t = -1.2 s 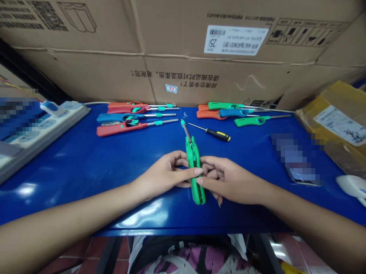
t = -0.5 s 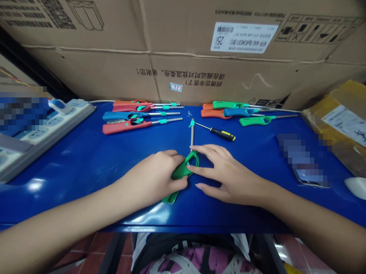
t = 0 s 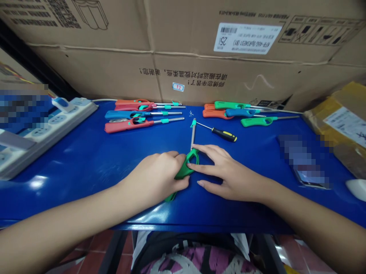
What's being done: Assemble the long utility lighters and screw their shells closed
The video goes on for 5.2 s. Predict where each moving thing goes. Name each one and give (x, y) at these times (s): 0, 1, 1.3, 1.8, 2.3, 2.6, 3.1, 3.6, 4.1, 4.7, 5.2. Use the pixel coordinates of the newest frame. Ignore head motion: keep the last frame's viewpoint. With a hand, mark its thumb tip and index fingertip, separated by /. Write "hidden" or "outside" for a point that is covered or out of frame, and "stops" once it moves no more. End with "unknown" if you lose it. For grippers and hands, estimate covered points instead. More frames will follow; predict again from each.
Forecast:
green utility lighter with teal nozzle tip: (188, 164) (190, 164) (186, 160) (167, 150) (159, 143) (145, 132) (148, 129) (141, 131) (135, 132) stops
black and yellow screwdriver: (218, 132) (218, 132) (218, 132) (218, 132) (218, 132) (217, 132) (236, 132) (248, 127) (234, 132) (252, 131) (207, 150)
green utility lighter with plain metal nozzle: (265, 120) (265, 120) (265, 120) (265, 120) (265, 120) (265, 120) (265, 120) (270, 119) (233, 136) (217, 151) (216, 160)
left hand: (184, 175)/(181, 168) (196, 183)/(182, 162) (180, 172)/(179, 162) (153, 160)/(156, 157) (143, 147)/(150, 146) (129, 134)/(139, 128) (136, 135)/(147, 120) (132, 137)/(150, 128) (173, 145)/(178, 136) (206, 172)/(206, 150) (205, 177)/(207, 163)
right hand: (202, 183)/(188, 168) (208, 161)/(197, 151) (207, 145)/(189, 140) (185, 133)/(183, 137) (190, 141)/(185, 135) (222, 141)/(220, 128) (246, 138)/(241, 135) (248, 129)/(253, 117) (233, 137)/(228, 126) (241, 114)/(246, 107) (199, 130)/(212, 142)

